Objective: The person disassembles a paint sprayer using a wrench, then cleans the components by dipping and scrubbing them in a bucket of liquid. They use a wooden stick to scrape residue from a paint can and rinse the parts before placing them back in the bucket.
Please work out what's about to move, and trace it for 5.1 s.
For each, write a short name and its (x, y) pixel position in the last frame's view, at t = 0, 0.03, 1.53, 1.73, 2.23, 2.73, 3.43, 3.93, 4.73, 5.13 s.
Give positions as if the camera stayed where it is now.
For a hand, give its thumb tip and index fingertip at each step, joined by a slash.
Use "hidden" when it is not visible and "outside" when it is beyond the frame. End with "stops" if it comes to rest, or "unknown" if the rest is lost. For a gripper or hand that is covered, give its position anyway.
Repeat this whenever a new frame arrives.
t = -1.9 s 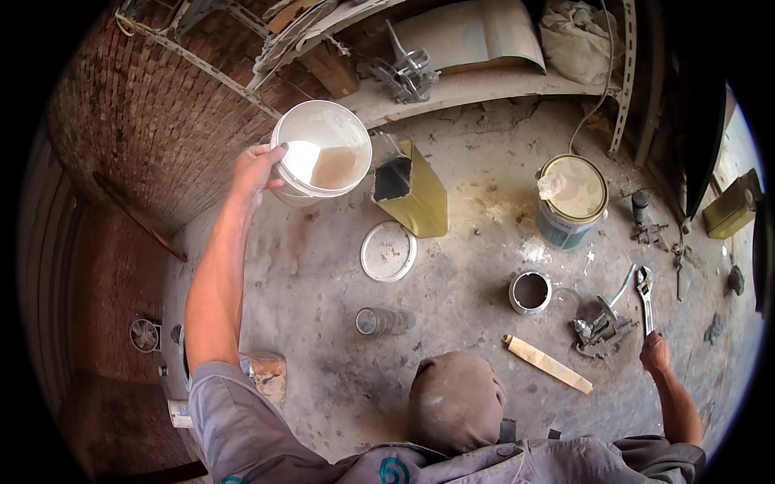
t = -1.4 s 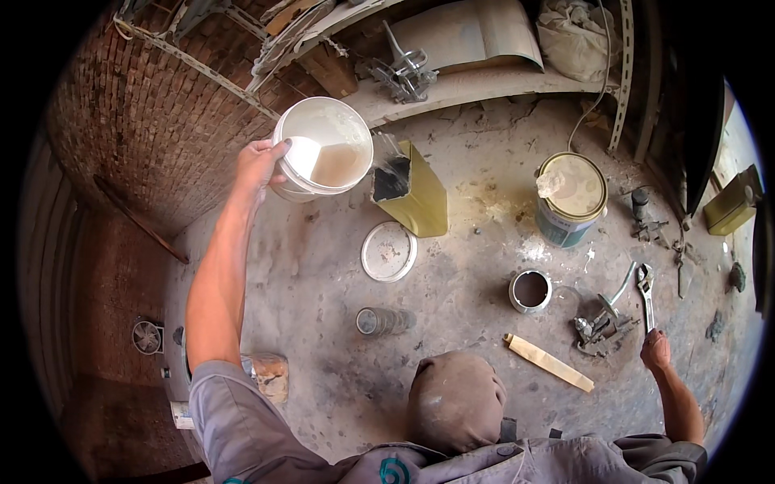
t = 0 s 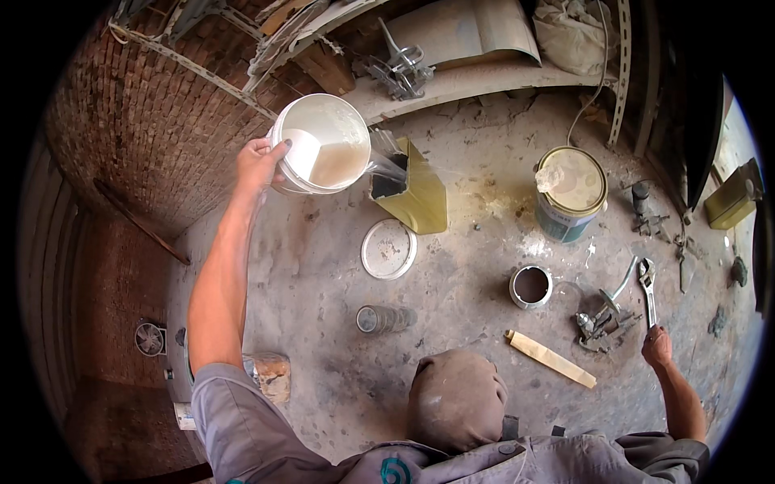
left hand: (290, 140)/(278, 141) (289, 140)/(278, 142) (287, 160)/(276, 162) (288, 158)/(277, 160) (291, 157)/(277, 159) stops

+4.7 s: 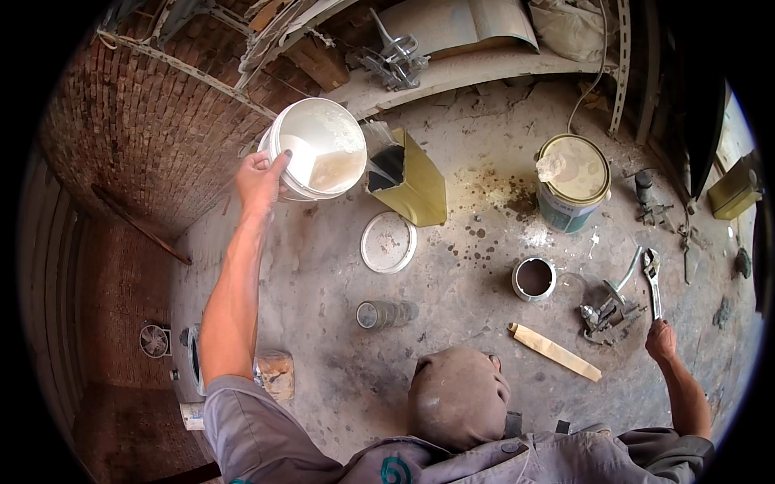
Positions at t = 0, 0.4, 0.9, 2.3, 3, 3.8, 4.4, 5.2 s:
white plastic bucket: (314, 150) (314, 149) (315, 148) (314, 149) (314, 148) (313, 150) (312, 152) (581, 182)

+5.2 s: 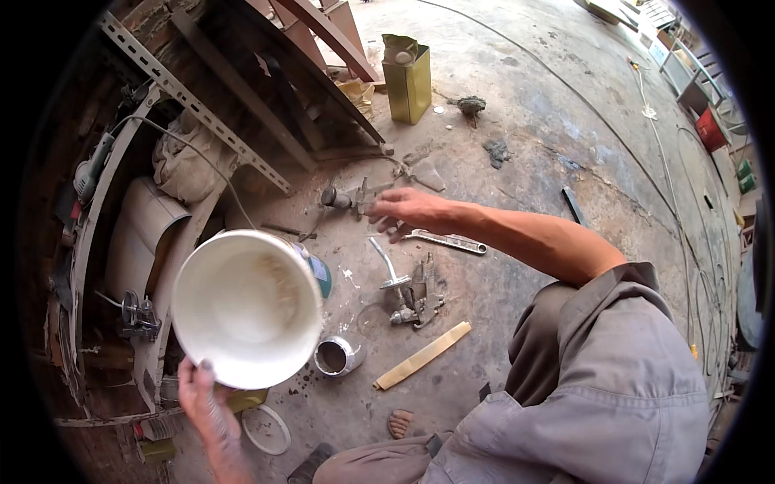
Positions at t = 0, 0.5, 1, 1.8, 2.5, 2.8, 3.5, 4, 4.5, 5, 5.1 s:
white plastic bucket: (247, 310) (384, 281) (445, 236) (486, 177) (666, 261) (666, 278) (607, 135) (685, 183) (559, 138) (530, 155) (512, 160)
left hand: (205, 367)/(198, 354) (322, 300)/(320, 294) (391, 288)/(384, 276) (440, 335)/(433, 321) (444, 351)/(442, 338) (440, 344)/(435, 332) (433, 341)/(426, 330) (430, 344)/(428, 333) (446, 349)/(444, 334) (457, 337)/(452, 318) (454, 329)/(444, 307)
right hand: (372, 211)/(372, 222) (441, 242)/(433, 250) (494, 221)/(494, 221) (520, 184)/(523, 188) (664, 247)/(675, 254) (676, 258)/(681, 270) (581, 126)/(595, 127) (656, 167)/(669, 164) (562, 175)/(568, 170) (563, 162)/(567, 167) (559, 167)/(558, 170)

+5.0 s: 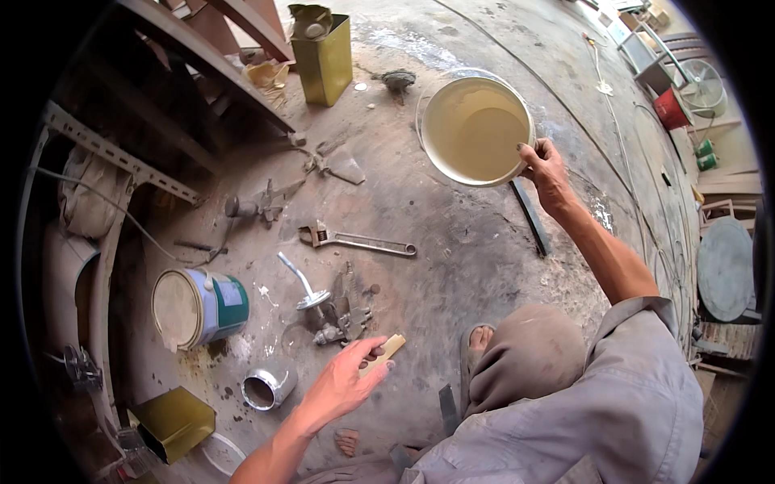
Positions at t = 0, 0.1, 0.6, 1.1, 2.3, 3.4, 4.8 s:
white plastic bucket: (477, 132) (454, 139) (228, 316) (141, 401) (171, 358) (176, 362) (176, 362)
metal spray gun with siphon tube: (334, 312) (334, 312) (334, 312) (334, 312) (334, 312) (334, 312) (258, 380)
left hand: (388, 367)/(381, 340) (382, 360)/(370, 329) (157, 388)/(178, 351) (146, 448)/(148, 430) (177, 389)/(189, 386) (303, 424)/(297, 416) (314, 412)/(307, 406)
right hand: (520, 144)/(523, 148) (514, 150)/(512, 152) (249, 232)/(244, 213) (134, 342)/(150, 305) (387, 357)/(386, 353) (366, 305)/(348, 302) (268, 389)/(270, 377)

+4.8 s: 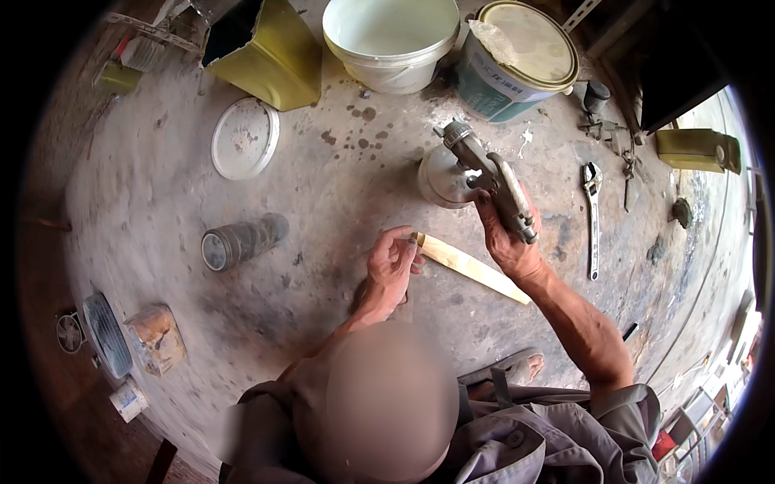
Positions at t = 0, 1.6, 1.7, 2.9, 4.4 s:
left hand: (412, 244)/(412, 229) (461, 211)/(463, 190) (465, 209)/(465, 187) (430, 200)/(428, 186) (420, 212)/(419, 198)
right hand: (477, 195)/(493, 194) (492, 251)/(497, 210) (490, 249)/(496, 208) (482, 239)/(484, 202) (480, 223)/(477, 200)

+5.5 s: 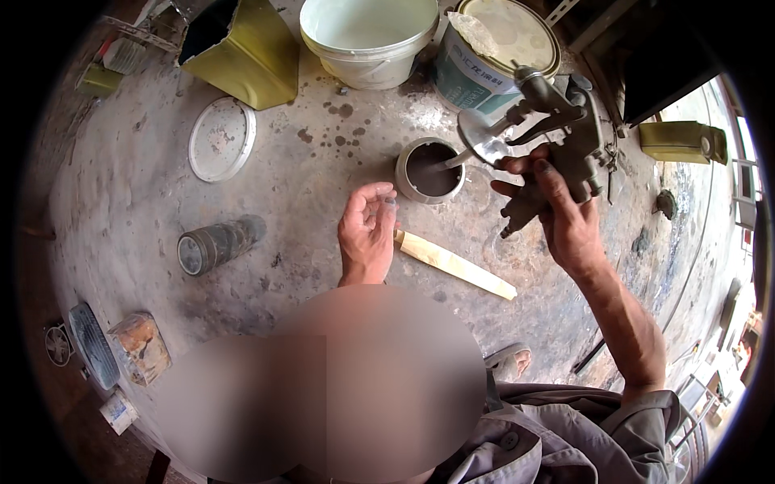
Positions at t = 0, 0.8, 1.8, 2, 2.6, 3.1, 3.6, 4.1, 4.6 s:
metal spray gun with siphon tube: (555, 139) (532, 129) (482, 168) (478, 166) (496, 154) (570, 130) (588, 129) (487, 160) (393, 207)
left hand: (389, 203)/(388, 188) (388, 206)/(378, 184) (390, 214)/(378, 185) (387, 214)/(375, 186) (386, 213)/(366, 180) (388, 211)/(367, 180) (386, 213)/(370, 183) (384, 209)/(370, 179) (383, 206)/(388, 187)
right hand: (547, 167)/(531, 154) (517, 173)/(504, 158) (480, 210)/(470, 190) (479, 207)/(471, 186) (488, 191)/(475, 190) (564, 163)/(545, 150) (585, 161)/(562, 143) (480, 208)/(472, 194) (430, 273)/(414, 223)

